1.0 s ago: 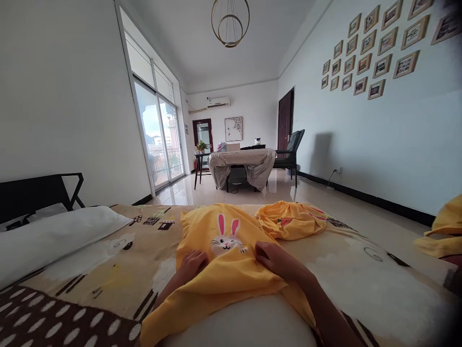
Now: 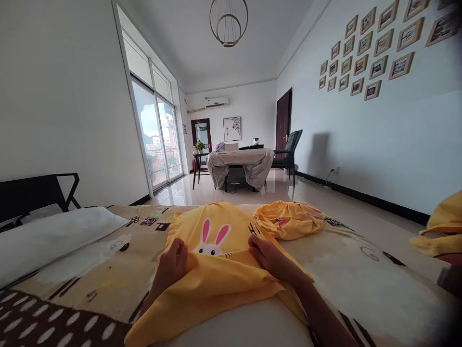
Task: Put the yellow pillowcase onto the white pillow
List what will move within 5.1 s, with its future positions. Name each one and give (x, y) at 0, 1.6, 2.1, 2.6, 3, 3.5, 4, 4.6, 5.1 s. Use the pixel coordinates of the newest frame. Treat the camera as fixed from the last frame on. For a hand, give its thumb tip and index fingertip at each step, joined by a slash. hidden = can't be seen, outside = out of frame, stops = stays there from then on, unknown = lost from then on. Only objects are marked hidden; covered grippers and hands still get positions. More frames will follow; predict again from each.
yellow pillowcase with rabbit and carrot prints: (220, 262) (220, 263) (225, 269) (231, 275) (225, 271) (226, 270) (228, 268) stops
left hand: (185, 245)/(183, 252) (170, 266)/(162, 275) unknown
right hand: (250, 247)/(253, 253) (272, 261)/(281, 265) unknown

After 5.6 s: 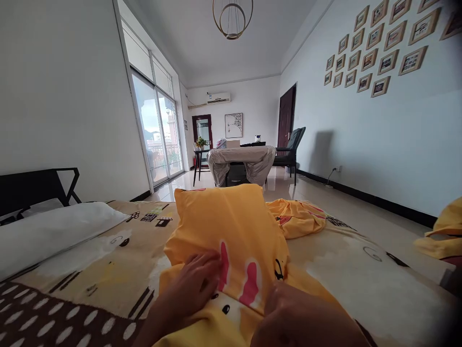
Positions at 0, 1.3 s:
left hand: (215, 282)/(230, 271) (206, 330)/(225, 293)
right hand: outside outside/(237, 327)

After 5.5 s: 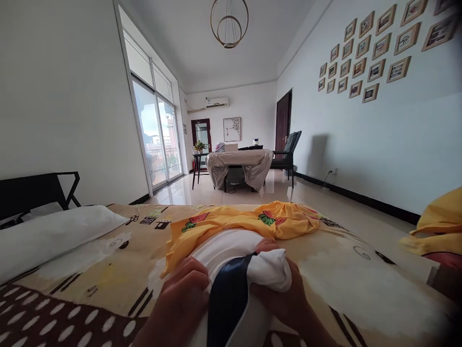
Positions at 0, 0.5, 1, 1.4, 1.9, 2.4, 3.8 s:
yellow pillowcase with rabbit and carrot prints: (220, 224) (208, 220) (215, 220) (221, 228) stops
white pillow with navy side panel: (230, 281) (240, 269) (240, 280) (227, 282) (227, 289) (222, 293) (213, 318)
left hand: (207, 288)/(207, 294) (189, 330)/(200, 276) (196, 300)/(199, 310) (213, 307)/(227, 303) (224, 281)/(213, 308) (216, 267)/(211, 293) (226, 300)/(208, 328)

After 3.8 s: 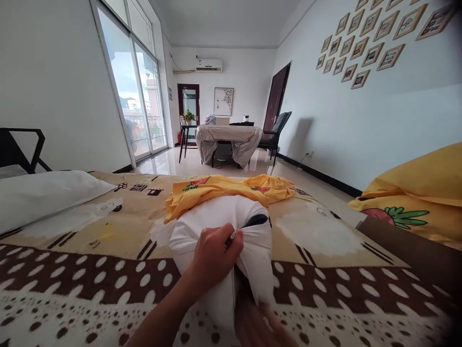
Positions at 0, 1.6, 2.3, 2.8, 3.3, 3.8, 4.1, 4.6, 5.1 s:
yellow pillowcase with rabbit and carrot prints: (213, 189) (213, 189) (213, 189) (213, 189) (218, 210) (213, 205) (208, 205) (221, 202) (212, 202)
white pillow with navy side panel: (225, 246) (236, 253) (238, 261) (283, 259) (279, 252) (264, 252) (257, 246) (265, 264) (254, 249)
left hand: (238, 231)/(226, 249) (241, 235)/(226, 255) (261, 266)/(245, 277) (258, 222)/(269, 211) (263, 232)/(265, 242) (238, 213)/(241, 206) (234, 211)/(236, 210) (234, 210)/(234, 211) (234, 204)/(231, 214)
right hand: (244, 332)/(232, 313) (232, 313)/(245, 276) (258, 288)/(250, 290) (349, 258)/(350, 264) (274, 208)/(286, 212) (260, 209)/(266, 209) (246, 203)/(249, 206) (263, 230)/(265, 237) (242, 209)/(243, 214)

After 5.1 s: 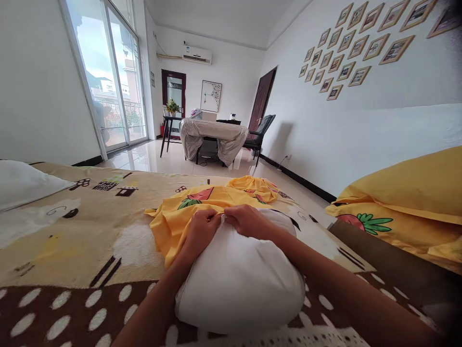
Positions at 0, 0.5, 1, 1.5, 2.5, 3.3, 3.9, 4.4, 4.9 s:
yellow pillowcase with rabbit and carrot prints: (195, 206) (195, 205) (201, 208) (205, 211) (210, 205) (205, 201) (216, 210) (221, 198) (218, 196)
white pillow with navy side panel: (242, 272) (239, 268) (247, 276) (267, 278) (262, 249) (266, 242) (282, 265) (288, 246) (291, 247)
left hand: (221, 215)/(216, 227) (217, 219)/(221, 218) (221, 225)/(223, 228) (222, 227)/(224, 229) (223, 222)/(227, 219) (217, 224)/(217, 215) (222, 235)/(227, 233) (222, 236)/(226, 223) (224, 238)/(227, 227)
right hand: (229, 221)/(230, 226) (225, 216)/(224, 219) (228, 223)/(233, 229) (273, 321)/(276, 254) (242, 219)/(241, 219) (253, 212)/(245, 212) (217, 273)/(221, 239) (252, 221)/(260, 214) (262, 223)/(262, 214)

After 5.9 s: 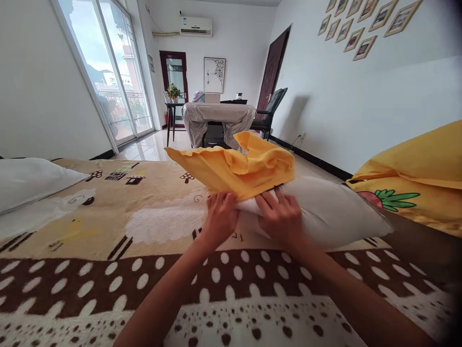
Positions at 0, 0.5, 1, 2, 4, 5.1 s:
yellow pillowcase with rabbit and carrot prints: (235, 169) (247, 161) (245, 158) (185, 187) (192, 184) (189, 190)
white pillow with navy side panel: (307, 212) (338, 231) (346, 241) (279, 255) (267, 263) (284, 260)
left hand: (236, 209)/(239, 205) (248, 187)/(253, 181) (253, 171)/(257, 176) (265, 199)/(269, 195) (332, 215)/(319, 215) (268, 219)/(265, 225)
right hand: (261, 204)/(258, 200) (275, 204)/(268, 195) (283, 196)/(275, 191) (253, 206)/(250, 204) (287, 250)/(280, 240) (239, 251)/(241, 228)

